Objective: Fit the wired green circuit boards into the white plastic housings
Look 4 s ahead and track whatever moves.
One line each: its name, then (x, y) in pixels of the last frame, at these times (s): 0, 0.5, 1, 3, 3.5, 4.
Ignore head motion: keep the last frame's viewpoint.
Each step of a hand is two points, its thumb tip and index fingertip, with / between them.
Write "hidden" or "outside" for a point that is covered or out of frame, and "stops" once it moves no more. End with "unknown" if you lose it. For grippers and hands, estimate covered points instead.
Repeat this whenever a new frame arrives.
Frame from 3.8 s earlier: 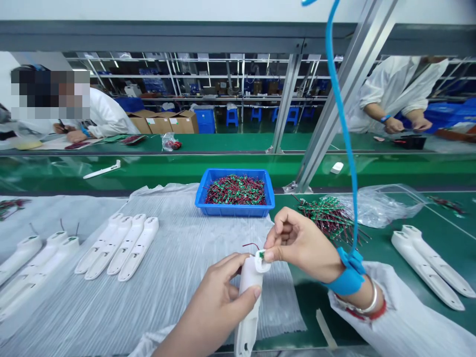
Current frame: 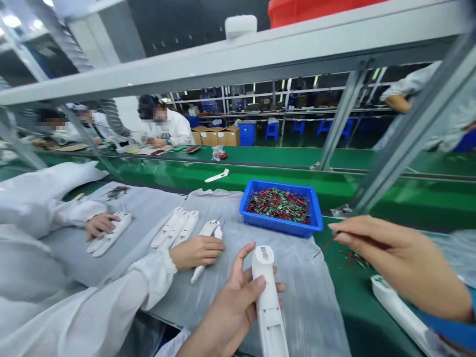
white plastic housing: (269, 305) (301, 336) (301, 342) hidden hidden hidden
white plastic housing: (207, 256) (207, 256) (207, 256) hidden (223, 246) (287, 280)
wired green circuit board: (332, 238) (306, 279) (302, 284) hidden hidden hidden
left hand: (265, 274)/(251, 249) (300, 314)/(291, 279) (300, 319)/(293, 285) unknown
right hand: (340, 240)/(328, 234) (321, 289)/(311, 282) (318, 295)/(304, 289) unknown

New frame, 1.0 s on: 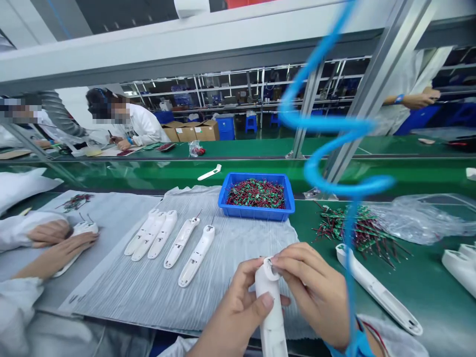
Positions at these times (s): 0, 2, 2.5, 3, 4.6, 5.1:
white plastic housing: (196, 256) hidden (204, 242) (260, 262) outside hidden
white plastic housing: (181, 242) (181, 242) (181, 242) (181, 242) (181, 242) (221, 243)

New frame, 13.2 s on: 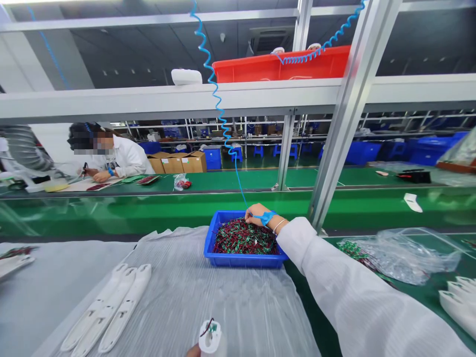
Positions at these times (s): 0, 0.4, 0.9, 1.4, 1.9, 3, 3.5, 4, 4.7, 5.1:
white plastic housing: hidden (243, 343) outside outside (421, 346) outside hidden hidden hidden hidden
white plastic housing: (126, 306) (126, 306) (126, 306) (126, 306) (126, 306) (126, 306) (126, 306) (130, 300) outside outside
wired green circuit board: (246, 219) (267, 211) (350, 298) (410, 308) hidden hidden hidden hidden (339, 310) (328, 338)
right hand: (243, 219)/(244, 218) (265, 207)/(262, 207) (359, 291)/(349, 286) (418, 317)/(404, 303) outside outside unknown

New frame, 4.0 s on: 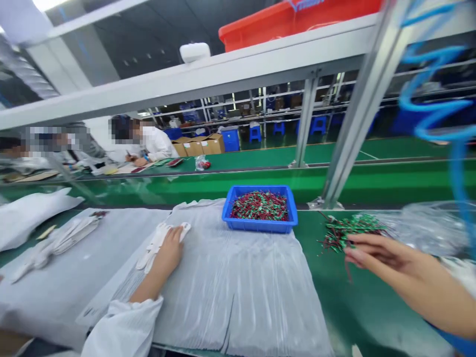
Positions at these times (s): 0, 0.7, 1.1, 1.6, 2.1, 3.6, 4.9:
white plastic housing: (171, 243) (284, 321) (293, 326) (291, 324) (286, 320) (289, 294) (296, 319)
wired green circuit board: hidden (327, 254) (311, 268) (299, 279) (295, 276) (295, 288) hidden
left hand: (189, 239)/(188, 228) (293, 304)/(288, 274) (297, 297)/(280, 267) (294, 305)/(290, 274) (292, 305)/(291, 270) (288, 283)/(296, 275) (289, 330)/(304, 300)

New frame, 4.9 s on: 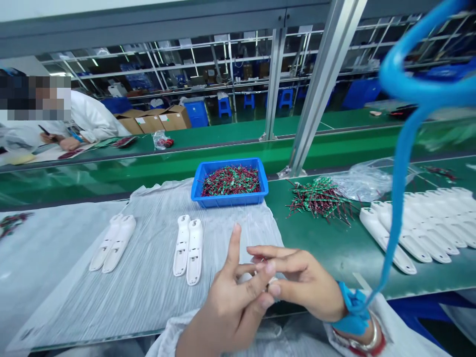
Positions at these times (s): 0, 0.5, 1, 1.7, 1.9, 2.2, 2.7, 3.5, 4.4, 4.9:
white plastic housing: (266, 286) (292, 288) hidden hidden hidden hidden hidden hidden hidden hidden
white plastic housing: (194, 252) (194, 252) (197, 242) (220, 295) (221, 292) (230, 279) (244, 274) (249, 283) (292, 277) hidden
wired green circuit board: hidden hidden hidden hidden (231, 180) (243, 165) (246, 226) (252, 238) (279, 249) hidden
left hand: (261, 294)/(274, 266) (260, 262)/(253, 229) (203, 236)/(187, 223) (229, 280)/(221, 246) (233, 274)/(219, 242) (224, 248)/(216, 231) (244, 252)/(232, 228) (253, 267)/(249, 238) unknown
right hand: (267, 291)/(251, 276) (304, 239)/(293, 237) unknown

